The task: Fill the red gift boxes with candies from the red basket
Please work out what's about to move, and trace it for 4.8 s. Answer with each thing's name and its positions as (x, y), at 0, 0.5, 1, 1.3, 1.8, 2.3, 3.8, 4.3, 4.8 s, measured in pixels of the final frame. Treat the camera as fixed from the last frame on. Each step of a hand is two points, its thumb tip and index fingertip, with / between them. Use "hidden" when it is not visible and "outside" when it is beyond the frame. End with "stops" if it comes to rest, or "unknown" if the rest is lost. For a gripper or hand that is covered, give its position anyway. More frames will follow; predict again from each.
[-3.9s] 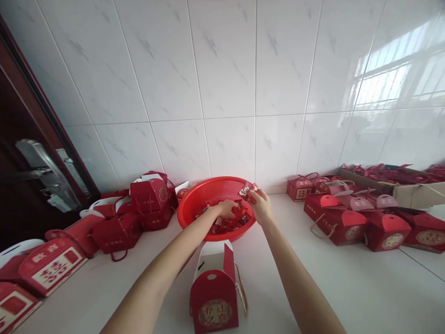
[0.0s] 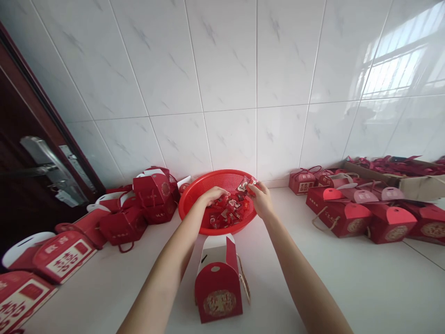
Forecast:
red gift box with gold emblem and beige rope handles: (218, 283) (218, 283) (218, 283) (218, 283) (218, 283) (220, 279) (225, 272) stops
handful of red and silver wrapped candies: (246, 186) (245, 188) (238, 194) (237, 198) (230, 211) (232, 218) (279, 241) (278, 246) (281, 246)
handful of red wrapped candies: (221, 199) (222, 183) (215, 196) (210, 199) (218, 217) (221, 218) (173, 245) (172, 241) (162, 243)
left hand: (229, 195)/(226, 196) (230, 175)/(228, 175) (220, 193)/(221, 182) (215, 196)/(213, 187) (222, 219)/(225, 211) (223, 219)/(229, 210) (171, 235)/(174, 230) (167, 234)/(171, 228) (154, 239)/(158, 229)
right hand: (247, 183)/(250, 184) (245, 184)/(249, 184) (236, 187)/(241, 190) (235, 184)/(238, 192) (222, 204)/(229, 205) (226, 209)/(232, 210) (269, 227)/(271, 229) (271, 233)/(270, 231) (272, 234)/(269, 232)

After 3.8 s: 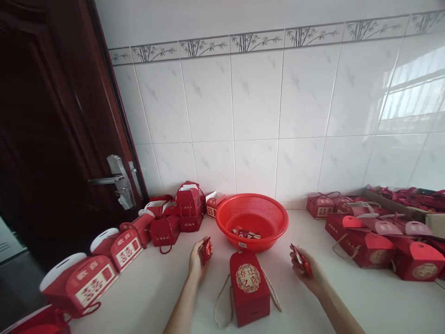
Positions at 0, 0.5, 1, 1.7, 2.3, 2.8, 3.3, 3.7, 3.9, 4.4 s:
red gift box with gold emblem and beige rope handles: (249, 286) (249, 286) (249, 286) (249, 286) (249, 286) (249, 286) (249, 286) (249, 286) (249, 286) (262, 299)
handful of red and silver wrapped candies: (301, 261) (300, 265) (303, 266) (299, 267) (299, 265) (303, 264) (303, 265) (296, 268) (295, 272) (295, 285)
handful of red wrapped candies: (206, 251) (204, 248) (196, 249) (190, 248) (187, 246) (198, 245) (201, 242) (221, 259) (227, 260) (237, 263)
left hand: (204, 242)/(207, 239) (201, 241)/(203, 236) (191, 244)/(193, 236) (183, 244)/(185, 234) (184, 247)/(184, 234) (194, 245)/(195, 232) (198, 237)/(203, 229) (230, 257)/(232, 248) (238, 264)/(239, 250) (247, 280)/(250, 250)
right hand: (292, 246)/(292, 248) (294, 251)/(292, 250) (294, 253)/(291, 251) (293, 249)/(288, 250) (293, 247)/(286, 246) (297, 245)/(289, 245) (294, 246)/(291, 247) (287, 247)/(287, 251) (284, 248)/(283, 253) (279, 260)/(270, 265)

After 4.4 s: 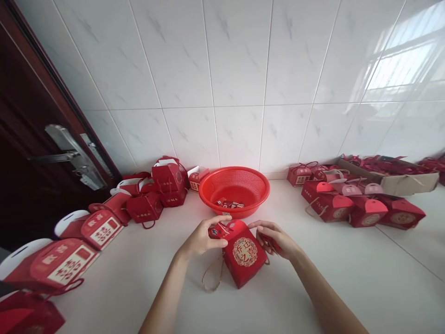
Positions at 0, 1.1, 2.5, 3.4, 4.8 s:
red gift box with gold emblem and beige rope handles: (243, 254) (223, 250) (222, 252) (223, 251) (223, 245)
handful of red and silver wrapped candies: (270, 242) (236, 216) (215, 220) (226, 238) (222, 240)
handful of red wrapped candies: (218, 231) (208, 228) (202, 217) (200, 221) (219, 206)
left hand: (228, 243)/(232, 219) (220, 235)/(226, 225) (207, 227)/(211, 227) (200, 232)/(212, 223) (222, 213)/(224, 208)
right hand: (257, 225)/(250, 229) (221, 200)/(219, 209) (205, 202)/(207, 214) (216, 226)/(219, 225) (220, 206)/(222, 208)

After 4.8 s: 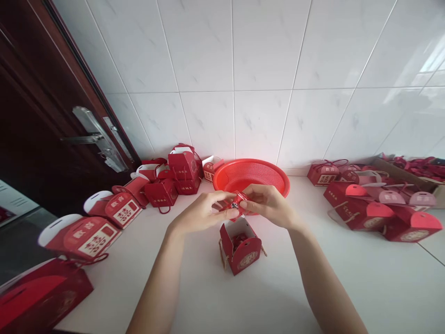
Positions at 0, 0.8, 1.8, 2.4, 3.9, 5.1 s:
red gift box with gold emblem and beige rope handles: (241, 248) (239, 243) (241, 243) (243, 252) (239, 260) (240, 254)
handful of red wrapped candies: (236, 203) (240, 232) hidden hidden hidden hidden
left hand: (240, 211)/(241, 204) (219, 238)/(238, 227) unknown
right hand: (239, 204)/(240, 206) (241, 226)/(240, 231) (253, 233)/(244, 221) (252, 265)/(247, 240) (256, 254)/(259, 244) (248, 244)/(259, 251)

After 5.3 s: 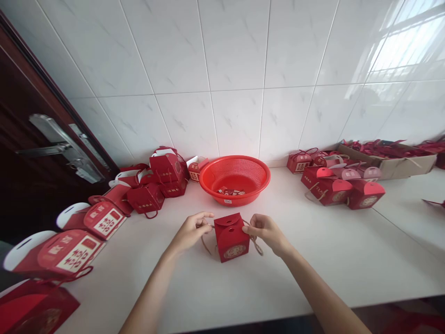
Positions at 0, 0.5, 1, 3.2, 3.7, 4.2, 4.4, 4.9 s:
red gift box with gold emblem and beige rope handles: (232, 238) (239, 223) (264, 220) (346, 204) stops
red gift box with red rope handles: (166, 166) (166, 166) (166, 166) (166, 166) (166, 166) (166, 166) (190, 180) (241, 235)
left hand: (211, 227)/(215, 218) (228, 200)/(234, 185) (262, 209)/(255, 187) (243, 227)/(246, 231) unknown
right hand: (241, 227)/(254, 229) (242, 206)/(243, 196) (264, 190)/(266, 186) (327, 192)/(341, 181) (277, 197)/(277, 186) (251, 196)/(248, 187) (251, 189)/(249, 183) (240, 216)/(237, 199)

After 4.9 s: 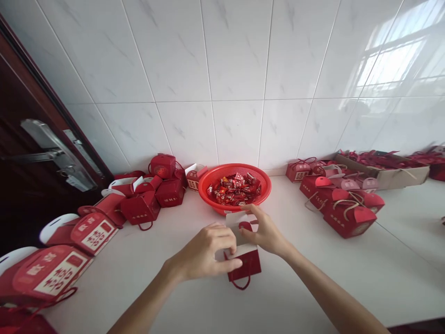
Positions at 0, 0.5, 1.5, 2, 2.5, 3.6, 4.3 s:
left hand: (240, 260)/(232, 261) (236, 252)/(228, 263) (220, 197)/(228, 188) (225, 186)/(230, 184) (222, 184)/(226, 182) (236, 197)/(239, 195) (241, 183)/(239, 175)
right hand: (242, 230)/(239, 211) (258, 231)/(249, 224) (241, 193)/(240, 190) unknown

